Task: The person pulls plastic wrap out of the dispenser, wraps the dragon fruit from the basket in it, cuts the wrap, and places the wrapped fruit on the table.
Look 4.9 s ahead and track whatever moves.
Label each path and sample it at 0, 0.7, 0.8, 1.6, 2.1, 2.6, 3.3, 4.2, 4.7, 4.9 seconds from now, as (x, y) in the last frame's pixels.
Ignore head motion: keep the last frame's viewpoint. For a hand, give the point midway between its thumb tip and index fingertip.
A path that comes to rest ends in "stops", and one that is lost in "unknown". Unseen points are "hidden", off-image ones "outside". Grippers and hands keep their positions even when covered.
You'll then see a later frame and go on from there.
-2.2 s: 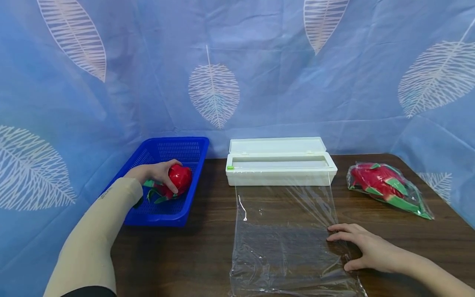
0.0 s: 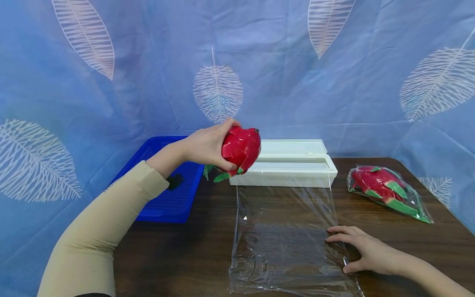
red dragon fruit: (235, 152) (289, 193) (291, 197) (294, 216) stops
clear plastic wrap sheet: (289, 242) (289, 242) (289, 242) (289, 242) (289, 242) (289, 242) (289, 242) (292, 233) (290, 221) (291, 216)
left hand: (244, 148) (297, 192) (300, 196) (304, 213) (303, 215) (283, 199) (251, 281) (245, 272) (241, 245) (242, 227)
right hand: (338, 254) (338, 254) (338, 254) (338, 255) (338, 254) (352, 257) outside (361, 281) (362, 245) (360, 228)

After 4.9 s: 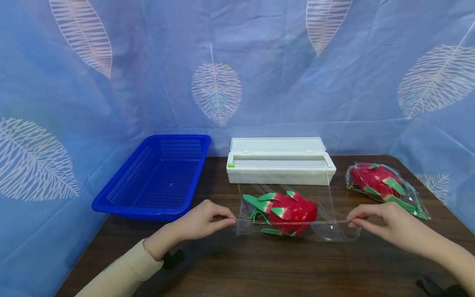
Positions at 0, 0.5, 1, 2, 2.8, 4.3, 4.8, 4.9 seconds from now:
left hand: (241, 225) (242, 203) (248, 197) (269, 191) (271, 195) (285, 209) stops
right hand: (358, 224) (346, 208) (333, 204) (313, 201) (314, 205) (332, 204) (316, 201) (314, 202)

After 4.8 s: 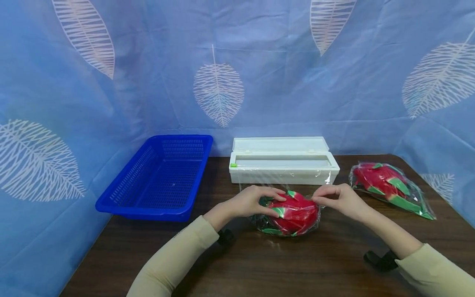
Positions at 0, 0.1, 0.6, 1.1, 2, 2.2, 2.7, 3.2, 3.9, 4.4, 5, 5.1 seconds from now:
red dragon fruit: (292, 213) (292, 212) (287, 202) (286, 199) (284, 195) (286, 193) stops
clear plastic wrap sheet: (289, 210) (289, 209) (284, 200) (284, 197) (284, 194) (286, 193) stops
left hand: (288, 209) (287, 207) (286, 191) (284, 186) (268, 202) (268, 198) (267, 191) (281, 182) (288, 185) stops
right hand: (318, 202) (316, 202) (312, 194) (305, 190) (301, 188) (302, 186) (302, 181) (303, 181) (325, 188) (331, 202) (317, 185) (316, 185)

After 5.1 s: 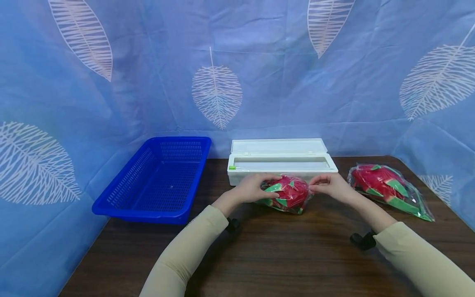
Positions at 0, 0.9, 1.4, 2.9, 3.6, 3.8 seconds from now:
left hand: (286, 187) (287, 188) (270, 176) (264, 200) (262, 202) (259, 199)
right hand: (315, 187) (304, 182) (296, 185) (295, 187) (296, 186) (294, 183)

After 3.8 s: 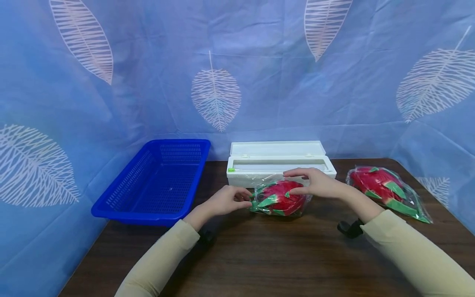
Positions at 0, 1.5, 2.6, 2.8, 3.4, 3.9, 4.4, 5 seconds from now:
green cutter slider: (232, 170) (232, 170) (234, 169) (235, 169) (242, 169) (251, 170) (266, 169) (279, 169)
left hand: (258, 201) (242, 169) stops
right hand: (292, 184) (241, 165) (240, 171) (242, 171) (247, 170) (257, 170) (272, 169) (284, 170)

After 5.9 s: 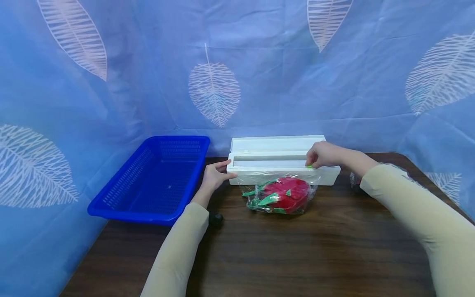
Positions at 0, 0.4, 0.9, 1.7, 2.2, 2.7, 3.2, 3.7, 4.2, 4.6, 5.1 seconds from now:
green cutter slider: (310, 166) (311, 166) (334, 166) stops
left hand: (239, 167) (239, 167) (238, 168) (246, 167) (247, 171) (256, 193) (269, 202) (268, 196) (273, 196) stops
right hand: (315, 167) (318, 168) (338, 167) (324, 170) (327, 169) (320, 176) (307, 185) (306, 179) (302, 181) (315, 183) (315, 189)

